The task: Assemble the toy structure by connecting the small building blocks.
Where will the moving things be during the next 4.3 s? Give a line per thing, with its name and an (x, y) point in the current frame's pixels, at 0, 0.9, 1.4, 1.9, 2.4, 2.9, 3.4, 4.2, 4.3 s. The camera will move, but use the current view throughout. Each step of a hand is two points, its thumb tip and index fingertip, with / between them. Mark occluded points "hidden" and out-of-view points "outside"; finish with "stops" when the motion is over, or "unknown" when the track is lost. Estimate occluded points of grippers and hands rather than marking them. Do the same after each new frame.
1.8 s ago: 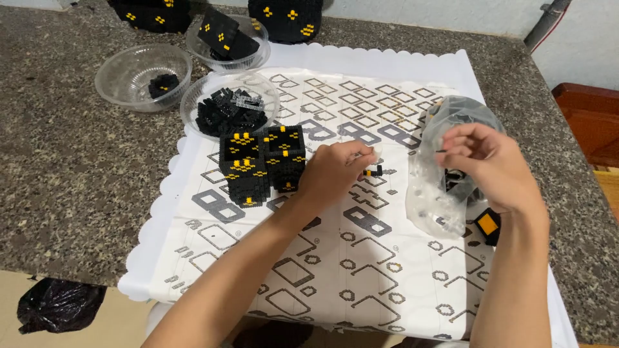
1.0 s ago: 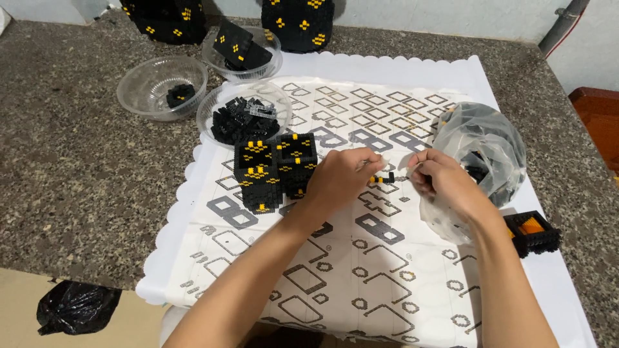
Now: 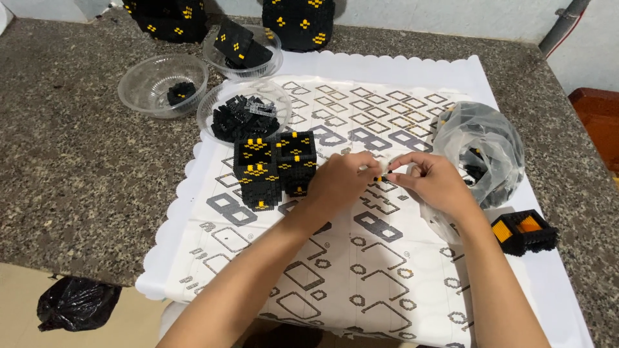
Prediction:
small white plastic tool: (381, 164) (377, 156) (392, 160) (402, 160) (397, 164) hidden hidden hidden hidden
left hand: (377, 165)/(377, 174) (368, 158)/(366, 147) (379, 158)/(376, 148) (391, 169)/(389, 170) (380, 155)/(373, 160) (377, 162)/(380, 156) stops
right hand: (395, 182)/(390, 172) (401, 167)/(397, 164) (408, 144)/(389, 157) (414, 145)/(388, 152) (391, 190)/(387, 164) (403, 178)/(402, 149) (402, 178)/(403, 146) (385, 167)/(380, 162) (387, 167)/(383, 160)

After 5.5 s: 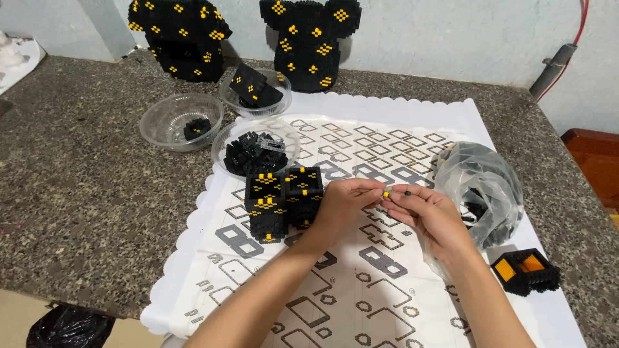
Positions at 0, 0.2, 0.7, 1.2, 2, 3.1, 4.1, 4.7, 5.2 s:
small black and yellow block strip: (386, 194) (385, 195) (385, 196) (384, 196) (384, 198) (385, 207) stops
left hand: (382, 192)/(381, 186) (382, 193)/(381, 186) (380, 194)/(380, 188) (380, 192)/(380, 189) (379, 195)/(379, 194) (374, 194)/(364, 208) (382, 189)/(369, 204) (390, 187)/(376, 193) (375, 190)/(365, 200)
right hand: (393, 197)/(391, 190) (392, 197)/(390, 190) (390, 198)/(389, 189) (389, 200)/(388, 189) (389, 203)/(388, 196) (397, 213)/(395, 203) (401, 217)/(389, 197) stops

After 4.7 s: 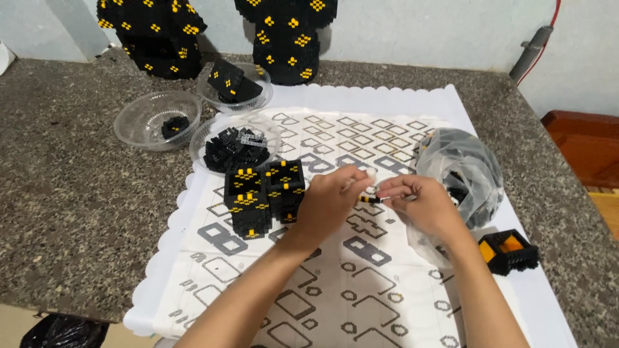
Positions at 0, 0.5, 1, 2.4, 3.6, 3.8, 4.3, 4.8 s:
small white plastic tool: (369, 176) (365, 183) hidden (372, 186) (336, 165) (333, 162) hidden hidden
left hand: (376, 178)/(362, 184) (361, 182)/(351, 193) (376, 189)/(369, 199) (369, 187)/(361, 193) (344, 190)/(344, 167) (347, 191)/(337, 170) (348, 192)/(354, 187) (354, 195)/(355, 199)
right hand: (393, 207)/(378, 191) (391, 205)/(379, 190) (393, 208)/(378, 192) (395, 204)/(378, 189) (394, 204)/(379, 190) (396, 204)/(380, 189) (436, 170)/(429, 158) (471, 173)/(469, 164)

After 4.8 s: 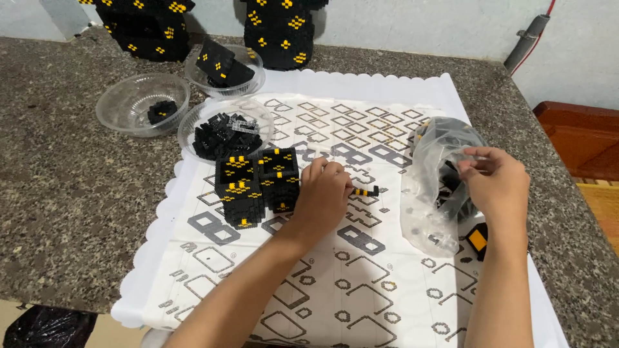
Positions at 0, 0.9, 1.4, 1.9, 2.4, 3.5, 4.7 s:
small black and yellow block strip: (364, 191) (364, 191) (364, 191) (364, 191) (364, 191) (364, 191) (381, 166)
translucent plastic bag of blocks: (445, 182) (443, 180) (443, 179) (445, 181) (442, 180) (434, 175) (434, 175)
left hand: (346, 186)/(347, 190) (347, 187)/(346, 191) (346, 187)/(346, 189) (346, 185)/(346, 188) (350, 184)/(350, 186) (340, 181)/(346, 179) (368, 168)/(368, 162)
right hand: (463, 164)/(462, 155) (448, 194)/(434, 152) (451, 194)/(448, 154) (450, 190)/(455, 155) (446, 170)/(451, 152) (456, 181)/(444, 168) (374, 176)/(372, 169)

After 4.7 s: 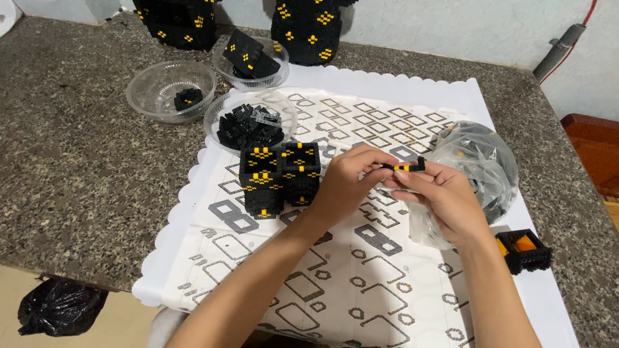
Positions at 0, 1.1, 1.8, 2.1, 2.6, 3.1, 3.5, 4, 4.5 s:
small black and yellow block strip: (404, 167) (407, 161) (407, 163) (408, 164) (408, 165) (407, 165) (405, 164) (379, 186) (385, 187)
left hand: (392, 168)/(393, 162) (389, 162)/(385, 151) (388, 163)/(383, 152) (388, 163)/(385, 153) (388, 164)/(385, 155) (388, 164)/(386, 155) (387, 164)/(385, 155) (370, 173)/(371, 171) (342, 162)/(348, 161)
right hand: (397, 176)/(394, 169) (398, 167)/(397, 167) (399, 167)/(396, 165) (399, 168)/(396, 165) (398, 168)/(395, 163) (397, 169)/(395, 165) (393, 168)/(391, 165) (393, 194)/(391, 179) (401, 195)/(395, 181)

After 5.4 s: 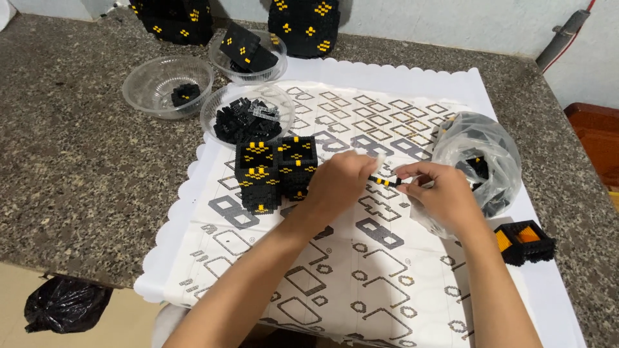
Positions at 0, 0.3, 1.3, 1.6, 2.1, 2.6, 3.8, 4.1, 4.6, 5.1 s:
tiny yellow block: hidden hidden hidden hidden hidden hidden (476, 162) (475, 143) hidden hidden
left hand: (378, 160)/(367, 168) (369, 161)/(358, 178) (366, 180)/(373, 175) (366, 176)/(368, 173) (371, 176)/(374, 172) (370, 177)/(375, 173) (368, 176)/(373, 177) (362, 176)/(373, 172) (389, 159)/(384, 159) (376, 162)/(374, 160)
right hand: (402, 191)/(397, 177) (404, 191)/(398, 178) (454, 161)/(449, 154) (496, 161)/(494, 146) (496, 170)/(487, 161) (481, 171)/(488, 155) (483, 166)/(480, 166) (480, 148)/(478, 144) (389, 170)/(386, 165) (381, 187)/(376, 172)

